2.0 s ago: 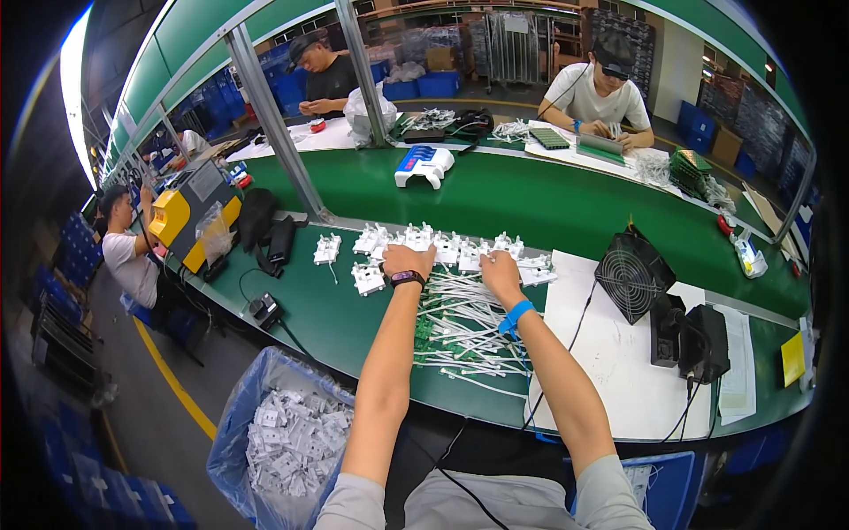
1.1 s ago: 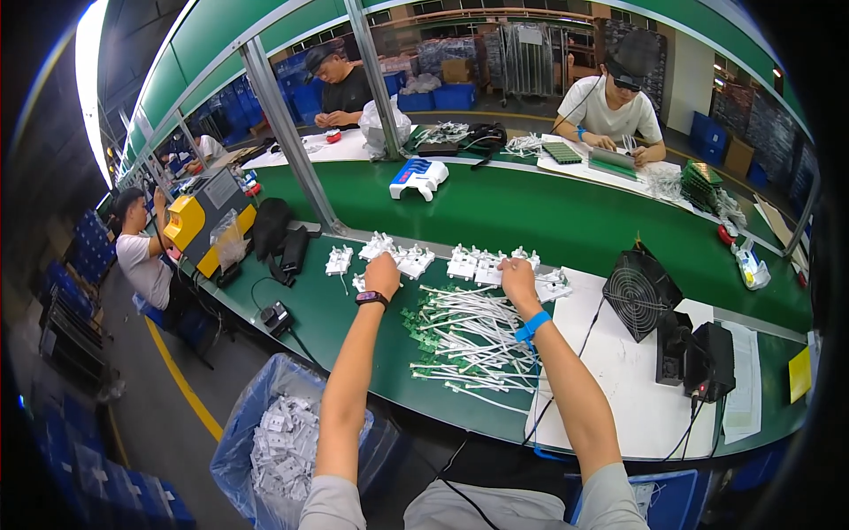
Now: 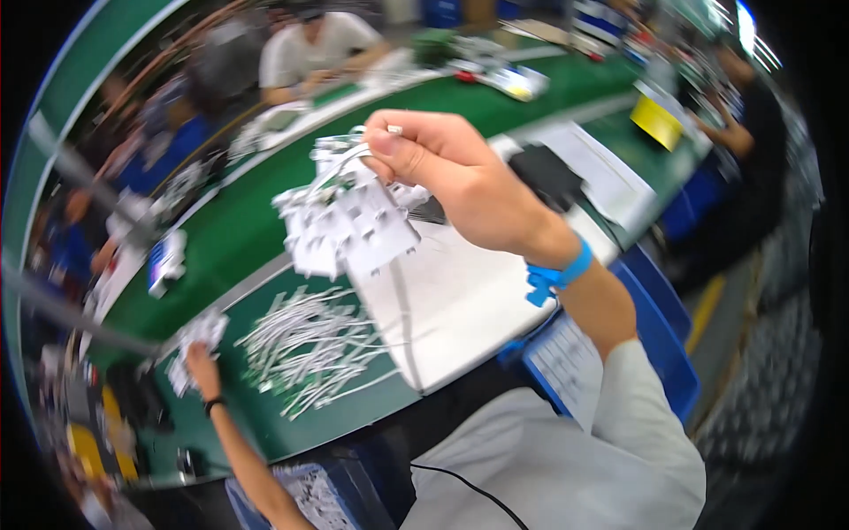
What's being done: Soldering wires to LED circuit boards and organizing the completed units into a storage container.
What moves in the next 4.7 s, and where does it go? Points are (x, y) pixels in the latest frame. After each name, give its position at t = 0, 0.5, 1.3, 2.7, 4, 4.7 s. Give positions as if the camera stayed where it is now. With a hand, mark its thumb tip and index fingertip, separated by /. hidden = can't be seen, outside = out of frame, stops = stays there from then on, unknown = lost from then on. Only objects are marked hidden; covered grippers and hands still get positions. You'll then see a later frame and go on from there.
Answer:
bunch of white wired LED modules: (348, 219) (654, 366) (621, 412) (626, 387) hidden hidden
bunch of white wired LED modules: (202, 337) (202, 335) (190, 338) stops
white LED module with wire: hidden hidden hidden (642, 385) (591, 372) (586, 371)
right hand: (369, 142)/(383, 177) (676, 364)/(677, 377) (643, 406)/(643, 406) (632, 393)/(651, 375) (586, 384)/(594, 362) (627, 399)/(637, 389)

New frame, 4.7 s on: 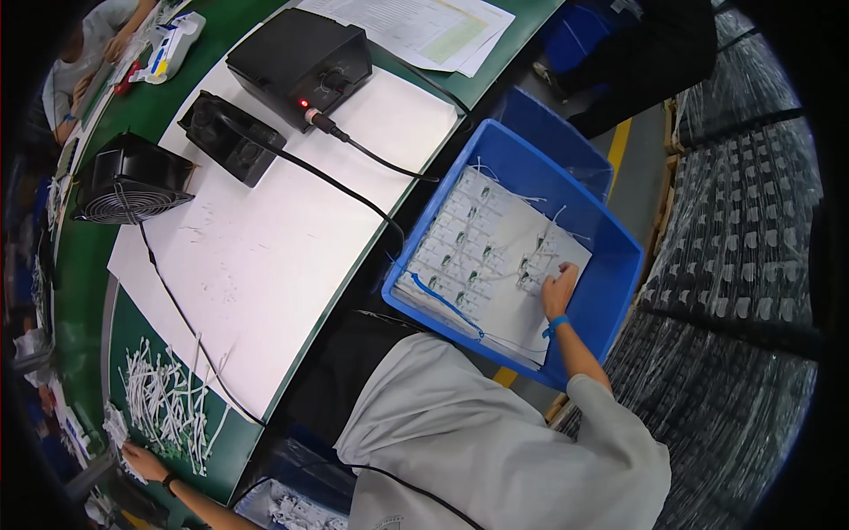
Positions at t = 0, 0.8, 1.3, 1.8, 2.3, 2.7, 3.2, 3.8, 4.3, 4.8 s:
white LED module with wire: (545, 272) (524, 246) (510, 232) (505, 229) stops
white LED module with wire: hidden hidden hidden hidden (537, 236) (541, 229) (529, 222) (524, 216) (521, 216) (516, 214)
right hand: (551, 277)/(561, 263) (512, 252)/(525, 244) (503, 242)/(522, 221) (502, 239)/(512, 224) (533, 248)/(547, 230) (538, 245)/(553, 229) (529, 236)/(539, 216) (531, 230)/(535, 212) (521, 216)/(522, 221) (513, 229)/(514, 220)

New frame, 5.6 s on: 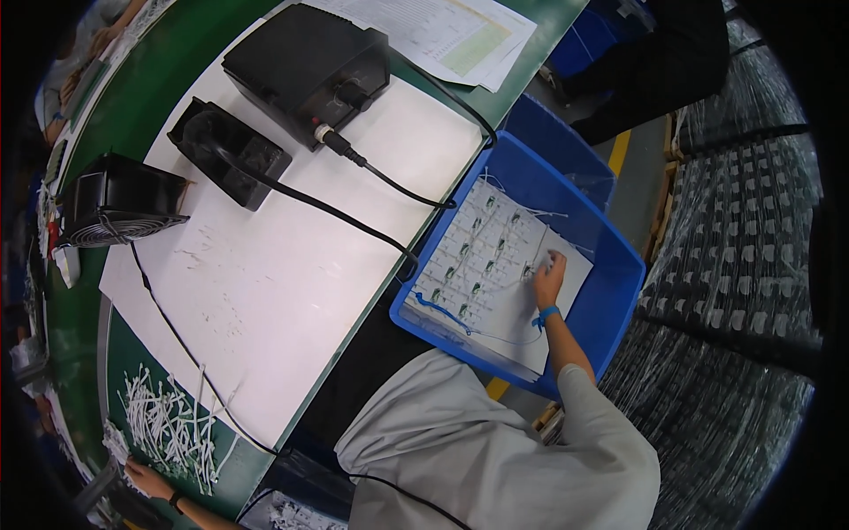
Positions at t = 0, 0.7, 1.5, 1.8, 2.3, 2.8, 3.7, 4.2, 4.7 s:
white LED module with wire: (532, 274) (540, 274) (496, 324) (490, 325) (489, 327) (486, 327) (488, 326) (488, 326) hidden
right hand: (540, 267)/(548, 247) (534, 282)/(549, 267) (490, 338)/(496, 319) (486, 337)/(494, 318) (488, 343)/(493, 322) (489, 334)/(493, 321) (486, 337)/(494, 319) (486, 336)/(494, 319) (516, 315)/(529, 304)

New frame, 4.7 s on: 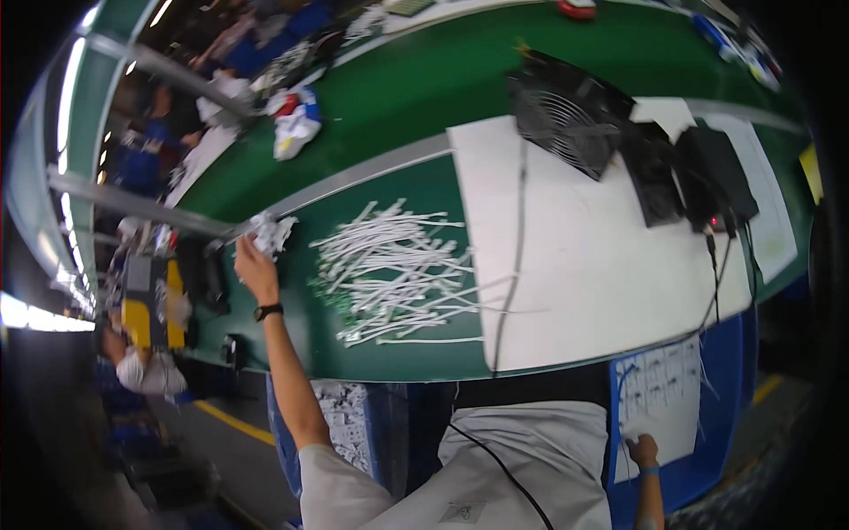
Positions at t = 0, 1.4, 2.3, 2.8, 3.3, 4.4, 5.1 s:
bunch of white wired LED modules: (268, 235) (669, 478) (635, 460) hidden hidden hidden hidden
white LED module with wire: hidden hidden hidden (648, 436) (635, 427) stops
left hand: (245, 239)/(250, 235) (660, 499)/(665, 494) (610, 518)/(614, 503) (589, 506)/(604, 485) (584, 495)/(605, 474) (593, 491)/(606, 474) (594, 490)/(608, 473)
right hand: (624, 441)/(637, 442) (656, 488)/(675, 488) (657, 444)/(657, 439) (642, 440)/(662, 442) (624, 437)/(646, 428) (626, 430)/(642, 424) (639, 433)/(652, 425)

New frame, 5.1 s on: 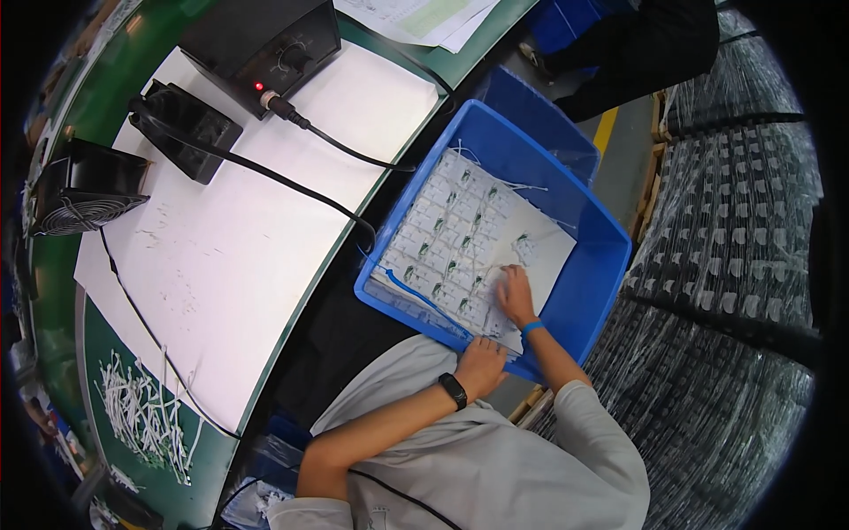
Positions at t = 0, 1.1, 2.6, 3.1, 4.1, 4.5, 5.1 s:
white LED module with wire: (525, 248) (522, 271) (506, 266) hidden hidden hidden hidden
white LED module with wire: hidden hidden hidden (512, 319) (527, 258) (523, 240) (514, 237)
left hand: (504, 374)/(499, 349) (478, 283)/(475, 269) (480, 281)/(474, 274) (478, 283)/(467, 277) (470, 282)/(461, 277) stops
right hand: (499, 283)/(504, 266) (516, 283)/(531, 263) (504, 278)/(514, 258) (505, 327)/(518, 310) (525, 271)/(541, 249) (521, 255)/(530, 231) (513, 248)/(522, 225)

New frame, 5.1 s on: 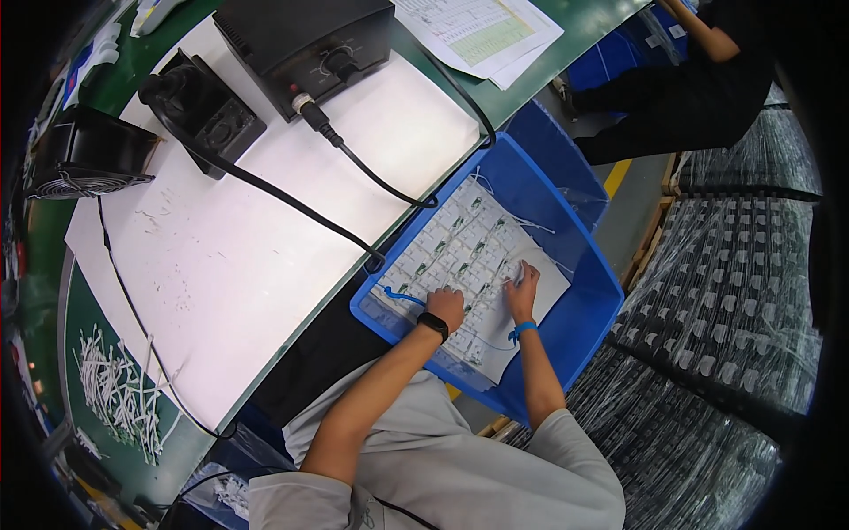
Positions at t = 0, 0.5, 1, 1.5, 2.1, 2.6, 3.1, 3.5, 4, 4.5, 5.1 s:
white LED module with wire: hidden hidden hidden hidden (482, 352) (511, 337) (550, 273) (556, 297) (545, 262) (536, 259) (524, 250)
right hand: (509, 280)/(521, 259) (498, 272)/(505, 280) (513, 274)/(514, 278) (504, 284)/(512, 279) (471, 340)/(495, 329) (517, 327)/(518, 329) (559, 276)/(555, 271) (561, 290)/(553, 281) (552, 268)/(556, 263) (540, 263)/(545, 262) (510, 253)/(515, 261)

